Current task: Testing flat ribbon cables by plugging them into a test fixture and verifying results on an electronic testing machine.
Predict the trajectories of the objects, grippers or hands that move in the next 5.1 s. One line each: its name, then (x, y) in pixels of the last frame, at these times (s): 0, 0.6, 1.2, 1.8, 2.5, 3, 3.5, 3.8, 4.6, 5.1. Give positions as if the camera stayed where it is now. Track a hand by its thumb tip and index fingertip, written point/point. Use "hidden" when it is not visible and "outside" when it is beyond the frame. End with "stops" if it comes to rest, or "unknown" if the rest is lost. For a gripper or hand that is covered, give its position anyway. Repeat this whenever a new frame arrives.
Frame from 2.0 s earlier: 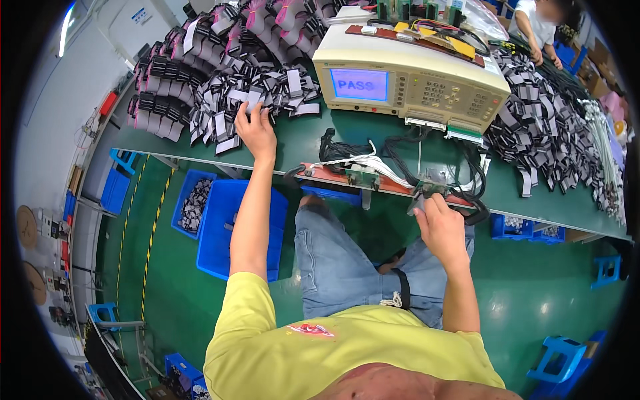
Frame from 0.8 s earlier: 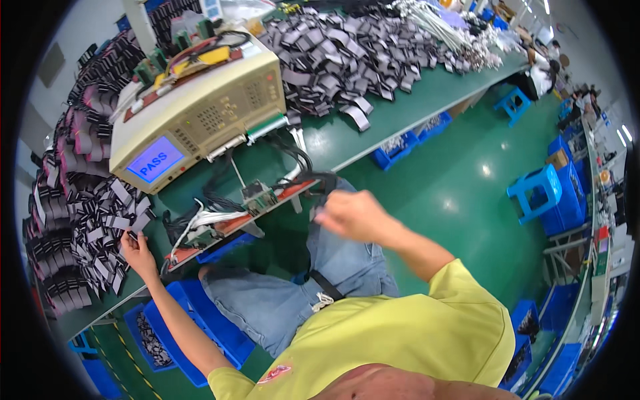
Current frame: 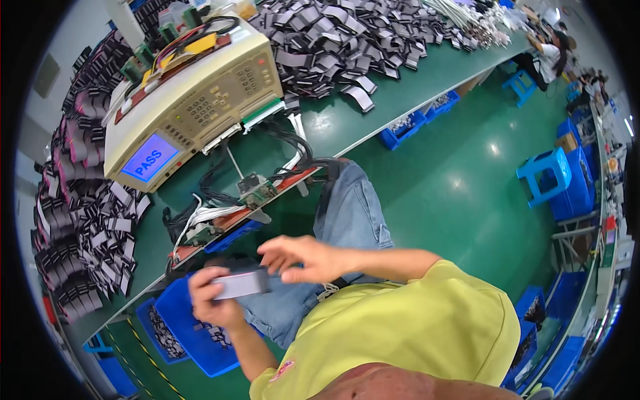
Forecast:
grey ribbon cable with black connectors: (240, 285) (295, 250) (304, 257) (268, 220) (260, 210) (262, 212) (258, 212) (256, 211) (257, 210) (263, 216)
left hand: (221, 280)/(217, 284) (284, 267)/(278, 250) (298, 273)/(291, 263) (258, 234)/(248, 231) (252, 224)/(237, 216) (258, 230)/(244, 219) (263, 214)/(254, 210) (261, 214)/(256, 212) (261, 216)/(256, 220) (112, 258)/(97, 272)
right hand: (279, 274)/(261, 251) (311, 250)/(305, 241) (311, 262)/(298, 242) (288, 215)/(286, 203) (279, 197)/(282, 188) (273, 208)/(275, 193) (256, 219)/(264, 216) (256, 212)/(262, 209) (256, 210)/(267, 201) (273, 216)/(272, 197)

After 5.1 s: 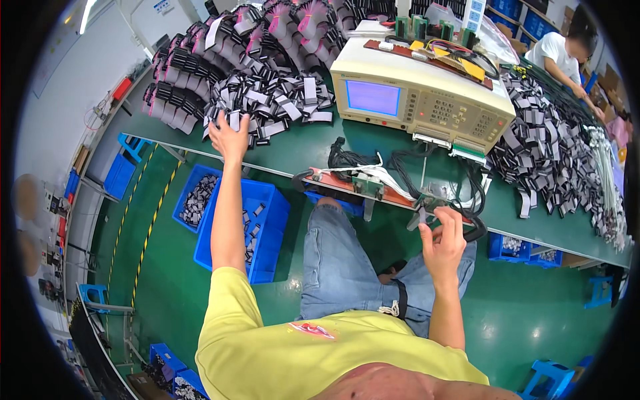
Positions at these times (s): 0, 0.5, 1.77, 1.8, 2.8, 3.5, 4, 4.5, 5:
grey ribbon cable with black connectors: (417, 218) (417, 216) (424, 218) (424, 219) (424, 219) (555, 147) hidden hidden hidden
grey ribbon cable with black connectors: hidden hidden hidden hidden (306, 109) (363, 234) (392, 263) (423, 252) (413, 250)
left hand: (247, 118)/(220, 112) (250, 83)/(231, 73) (313, 102)/(304, 87) (313, 104)/(305, 89) (323, 141)/(324, 128) (360, 237)/(363, 228) (388, 267)/(396, 254) (403, 257)/(411, 241) (399, 252)/(401, 243)
right hand: (422, 224)/(437, 213) (422, 229)/(434, 217) (422, 234)/(429, 222) (422, 234)/(429, 222) (419, 230)/(429, 228) (550, 152)/(555, 164) (476, 223)/(482, 212) (435, 259)/(436, 250) (425, 257)/(430, 248)

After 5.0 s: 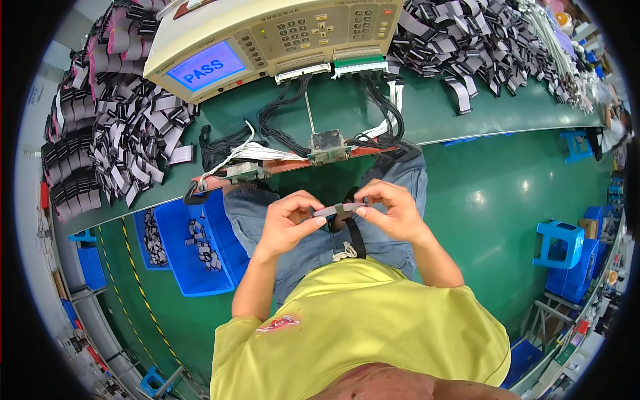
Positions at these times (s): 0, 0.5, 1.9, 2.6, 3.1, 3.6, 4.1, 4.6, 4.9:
grey ribbon cable with black connectors: (339, 209) (326, 177) (318, 196) (320, 167) (321, 165) (328, 167) stops
grey ribbon cable with black connectors: (181, 155) (181, 155) (181, 155) (181, 155) (181, 155) (181, 155) (185, 152) (175, 140) (173, 147)
left hand: (324, 218)/(322, 208) (310, 189)/(298, 178) (317, 198)/(312, 187) (318, 174)/(309, 166) (317, 171)/(309, 166) (299, 193)/(289, 190) (181, 168)/(183, 144) (169, 144)/(165, 138) (161, 141)/(163, 146)
right hand: (356, 211)/(357, 199) (349, 175)/(357, 159) (318, 202)/(323, 189) (322, 172)/(327, 169) (318, 170)/(331, 168) (327, 174)/(338, 166) (335, 181)/(340, 171) (337, 186)/(339, 172) (331, 184)/(338, 173)

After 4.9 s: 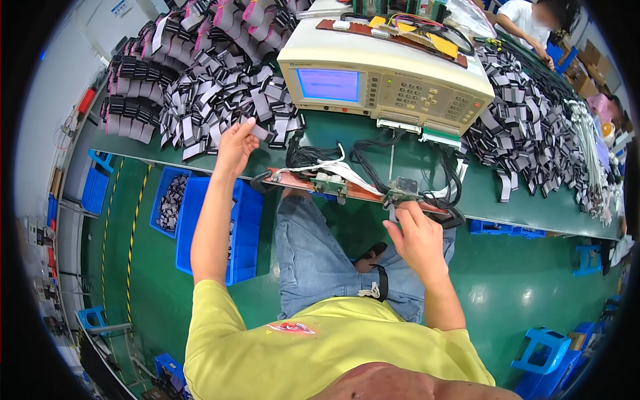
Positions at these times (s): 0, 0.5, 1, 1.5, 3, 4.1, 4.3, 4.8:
grey ribbon cable with black connectors: (393, 212) (383, 228) (557, 119) hidden hidden hidden hidden hidden
grey ribbon cable with black connectors: (259, 132) (260, 140) (252, 140) (338, 237) (385, 210) (380, 210) stops
left hand: (251, 121)/(249, 127) (257, 140)/(247, 141) (251, 138)/(241, 121) (325, 232)/(311, 213) (370, 213)/(367, 199) (364, 218)/(366, 201) (364, 222)/(368, 206) (364, 217)/(367, 200)
right hand: (389, 222)/(399, 216) (375, 245)/(387, 252) (547, 124)/(554, 126) (392, 254)/(399, 229) (407, 213)/(417, 208) (399, 213)/(401, 207) (397, 215)/(397, 208) (400, 219)/(394, 208)

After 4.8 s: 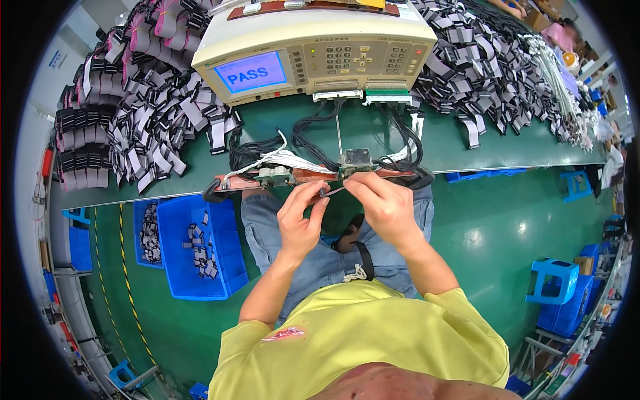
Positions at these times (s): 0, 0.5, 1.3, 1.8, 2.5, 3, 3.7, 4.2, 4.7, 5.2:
grey ribbon cable with black connectors: (335, 191) (339, 202) (342, 183) (343, 181) (351, 188) (351, 187) (344, 194) (446, 174) (519, 81) hidden
grey ribbon cable with black connectors: (217, 137) (217, 137) (217, 137) (217, 137) (216, 147) (225, 124) (221, 122) (222, 124) (215, 124) (321, 218)
left hand: (324, 200)/(322, 182) (336, 205)/(333, 190) (339, 189)/(332, 178) (340, 184)/(335, 181) (219, 152)/(215, 143) (215, 131)/(216, 124) (214, 128)/(212, 117) (214, 134)/(211, 122) (199, 134)/(196, 125) (290, 218)/(287, 204)
right hand: (362, 193)/(352, 184) (343, 210)/(348, 200) (346, 189)/(350, 183) (347, 183)/(357, 184) (363, 197)/(369, 185) (351, 195)/(361, 189) (348, 188)/(361, 191) (449, 183)/(460, 191) (517, 83)/(524, 77) (376, 225)/(373, 197)

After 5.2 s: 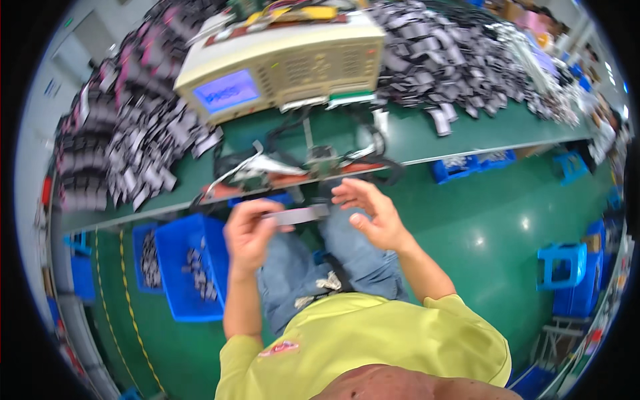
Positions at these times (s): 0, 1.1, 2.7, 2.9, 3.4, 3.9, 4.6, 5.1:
grey ribbon cable with black connectors: (296, 215) (326, 186) (314, 185) (305, 202) (312, 182) (311, 179) (322, 185) (322, 186)
left hand: (267, 218)/(264, 205) (307, 196)/(298, 186) (307, 200)/(296, 183) (309, 206)/(303, 194) (315, 187)/(307, 179) (314, 184)/(309, 179) (218, 172)/(214, 172) (196, 156)/(201, 148)
right hand: (350, 217)/(344, 191) (343, 190)/(348, 178) (332, 182)/(341, 172) (309, 208)/(314, 190) (317, 183)/(322, 180) (318, 181)/(326, 179) (329, 191)/(336, 180) (332, 197)/(335, 185)

